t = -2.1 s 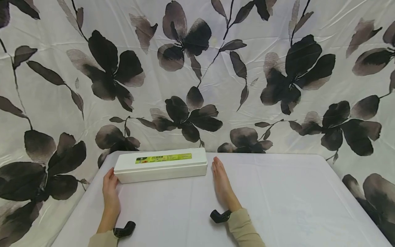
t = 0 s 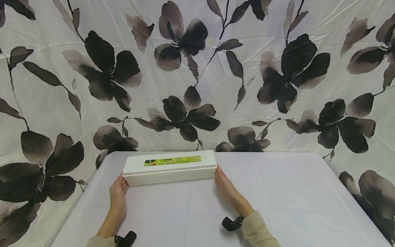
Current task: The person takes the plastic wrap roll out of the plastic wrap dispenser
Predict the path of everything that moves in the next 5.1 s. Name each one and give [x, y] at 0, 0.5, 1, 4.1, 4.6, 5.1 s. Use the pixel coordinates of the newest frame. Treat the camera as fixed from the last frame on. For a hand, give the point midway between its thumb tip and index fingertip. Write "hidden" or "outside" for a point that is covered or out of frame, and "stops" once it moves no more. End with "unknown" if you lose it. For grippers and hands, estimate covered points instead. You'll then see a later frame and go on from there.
white plastic wrap dispenser base: [171, 176] [176, 178] [183, 180] [217, 205] [217, 204] [217, 201]
white dispenser lid with green label: [170, 163] [176, 164] [183, 166] [217, 189] [217, 188] [217, 186]
left hand: [117, 173] [122, 172] [130, 174] [158, 190] [167, 189] [168, 186]

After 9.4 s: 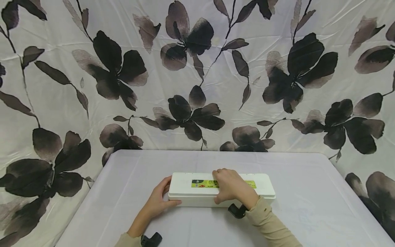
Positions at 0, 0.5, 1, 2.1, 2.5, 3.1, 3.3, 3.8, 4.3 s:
white dispenser lid with green label: [222, 185] [222, 184] [222, 183] [222, 180] [222, 179] [226, 178] [228, 177] [234, 178] [242, 177]
right hand: [210, 189] [211, 189] [210, 189] [210, 187] [211, 186] [214, 184] [215, 183] [221, 183] [229, 181]

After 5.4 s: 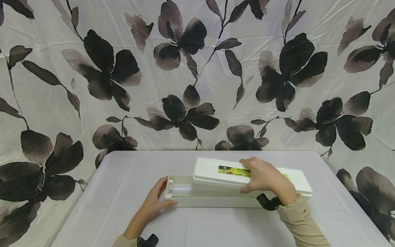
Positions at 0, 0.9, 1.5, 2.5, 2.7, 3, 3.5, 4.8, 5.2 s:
white dispenser lid with green label: [252, 175] [269, 175] [278, 175] [296, 180] [303, 180] [309, 182] [318, 184] [328, 190] [333, 194]
right hand: [234, 177] [250, 176] [258, 175] [274, 178] [279, 179] [285, 178] [294, 177] [308, 181] [313, 186]

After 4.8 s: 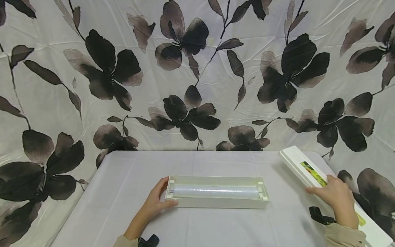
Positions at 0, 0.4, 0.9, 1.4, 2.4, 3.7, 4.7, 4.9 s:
white dispenser lid with green label: [330, 191] [334, 195] [341, 200] [342, 201] [339, 202] [338, 200] stops
right hand: [310, 182] [314, 187] [321, 192] [322, 194] [321, 196] [321, 192] [313, 174] [306, 169]

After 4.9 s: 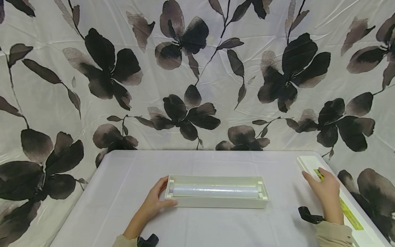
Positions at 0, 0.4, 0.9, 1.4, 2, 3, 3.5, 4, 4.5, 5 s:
right hand: [306, 169] [295, 164] [279, 159] [264, 160] [243, 167] [217, 180] [214, 188] stops

